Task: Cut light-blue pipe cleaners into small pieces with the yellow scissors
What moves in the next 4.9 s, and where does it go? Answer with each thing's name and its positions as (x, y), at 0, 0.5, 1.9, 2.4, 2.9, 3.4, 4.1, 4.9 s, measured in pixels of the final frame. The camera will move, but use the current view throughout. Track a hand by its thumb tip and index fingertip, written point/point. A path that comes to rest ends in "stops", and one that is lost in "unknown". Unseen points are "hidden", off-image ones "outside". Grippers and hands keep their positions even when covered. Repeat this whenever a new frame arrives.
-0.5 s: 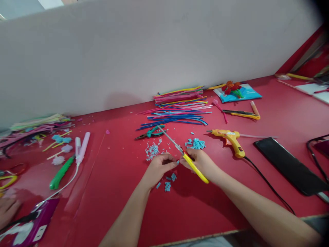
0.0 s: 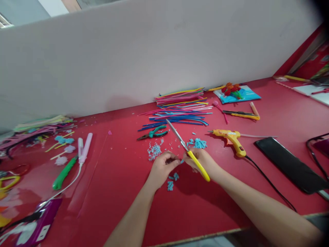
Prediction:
yellow-handled scissors: (189, 151) (185, 151) (181, 157) (181, 158) (181, 158) (181, 158) (183, 152) (183, 151)
short light-blue pipe cleaner piece: (182, 161) (179, 160) (157, 146) (156, 145) (155, 145) (155, 145) (171, 152) (170, 151)
left hand: (178, 161)/(179, 162) (177, 164)/(179, 165) (159, 150)/(158, 148) (157, 151)/(157, 149) (157, 151)/(156, 149) (157, 151)/(156, 149) (171, 156)/(172, 156) (171, 156)/(171, 156)
right hand: (186, 161)/(187, 162) (183, 161)/(185, 161) (181, 164)/(188, 159) (181, 164)/(189, 161) (180, 165)/(189, 162) (180, 165)/(190, 163) (178, 159)/(185, 161) (181, 159)/(188, 159)

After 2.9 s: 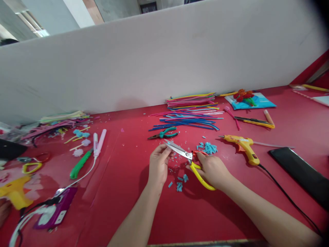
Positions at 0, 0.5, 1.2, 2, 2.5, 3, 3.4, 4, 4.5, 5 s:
yellow-handled scissors: (192, 159) (192, 159) (195, 153) (195, 152) (191, 159) stops
short light-blue pipe cleaner piece: (169, 144) (168, 144) (184, 152) (183, 151) (169, 144) stops
left hand: (170, 149)/(170, 147) (170, 149)/(170, 148) (184, 156)/(184, 156) (183, 156)/(183, 156) (170, 149)/(171, 147) stops

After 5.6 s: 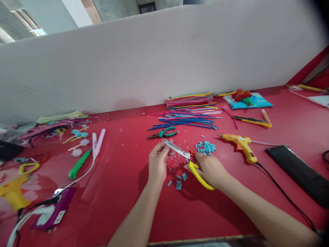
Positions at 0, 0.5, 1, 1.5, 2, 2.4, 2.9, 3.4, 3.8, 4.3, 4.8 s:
yellow-handled scissors: (190, 158) (190, 158) (203, 146) (201, 149) (191, 156) (190, 158) stops
short light-blue pipe cleaner piece: (167, 143) (167, 143) (189, 156) (191, 159) (173, 146) (167, 143) stops
left hand: (168, 148)/(169, 146) (168, 147)/(169, 146) (189, 158)/(192, 161) (192, 161)/(192, 161) (174, 149)/(173, 149) (169, 148)/(169, 147) stops
right hand: (188, 166)/(198, 165) (190, 165)/(198, 165) (193, 155)/(193, 158) (194, 159)/(196, 161) (189, 166)/(197, 161) (188, 166)/(197, 163) (188, 166)/(197, 163) (187, 166)/(197, 165) stops

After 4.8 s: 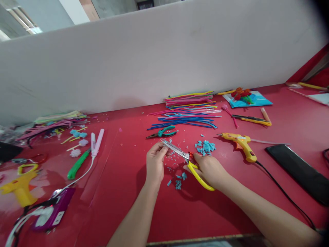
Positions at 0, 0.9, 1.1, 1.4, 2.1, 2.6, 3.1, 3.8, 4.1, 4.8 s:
yellow-handled scissors: (189, 158) (203, 146) (201, 148) (199, 150) (189, 158) (189, 158) (189, 158) (192, 155) (199, 146) (200, 145)
short light-blue pipe cleaner piece: (165, 143) (190, 157) (191, 158) (190, 159) (167, 142) (165, 142) (165, 142) (172, 144) (188, 155) (190, 157)
left hand: (167, 148)/(167, 146) (189, 159)/(191, 162) (190, 160)/(192, 163) (192, 163)/(191, 162) (168, 147)/(168, 147) (167, 147)/(168, 146) (167, 147)/(168, 146) (173, 149)/(173, 149) (189, 159)/(188, 161) (187, 159)/(187, 162)
right hand: (187, 167)/(197, 165) (193, 155)/(193, 158) (193, 157)/(195, 159) (193, 158)/(196, 160) (188, 166)/(196, 162) (188, 165)/(197, 163) (187, 166)/(197, 164) (189, 161)/(197, 163) (191, 157)/(194, 157) (196, 154)/(198, 155)

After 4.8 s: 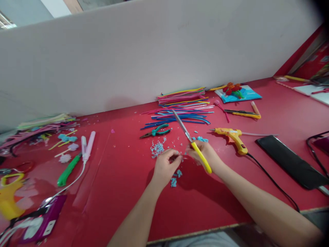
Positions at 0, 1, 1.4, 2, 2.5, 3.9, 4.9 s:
yellow-handled scissors: (193, 142) (204, 132) (202, 132) (201, 134) (200, 134) (194, 141) (188, 150)
short light-blue pipe cleaner piece: (164, 181) (164, 181) (164, 181) (164, 181) (164, 181) (168, 165) (182, 158)
left hand: (180, 157)/(180, 159) (192, 162)/(185, 137) (174, 146)/(167, 131) (172, 146)/(172, 137) (182, 162)/(177, 144) (166, 167)/(168, 170) (181, 162)/(182, 161)
right hand: (189, 151)/(191, 152) (206, 138)/(209, 141) (204, 138)/(208, 141) (201, 139)/(205, 143) (200, 141)/(205, 144) (196, 146)/(199, 148) (187, 159)/(187, 159)

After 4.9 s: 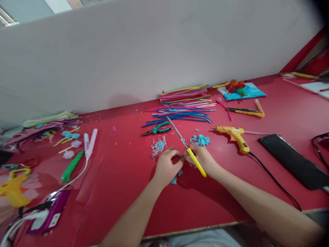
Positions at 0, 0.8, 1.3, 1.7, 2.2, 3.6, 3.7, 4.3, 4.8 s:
yellow-handled scissors: (188, 148) (183, 153) (184, 154) (184, 154) (183, 154) (189, 145) (188, 147) (183, 153) (183, 154)
short light-blue pipe cleaner piece: (182, 156) (160, 140) (160, 140) (159, 140) (159, 141) (182, 155) (182, 154) (160, 140) (158, 140)
left hand: (181, 160)/(183, 159) (162, 146)/(161, 146) (161, 146)/(160, 146) (160, 146)/(159, 145) (159, 146)/(160, 145) (184, 159)/(183, 157) (184, 159)/(183, 158) (161, 146)/(161, 145) (160, 146)/(159, 146)

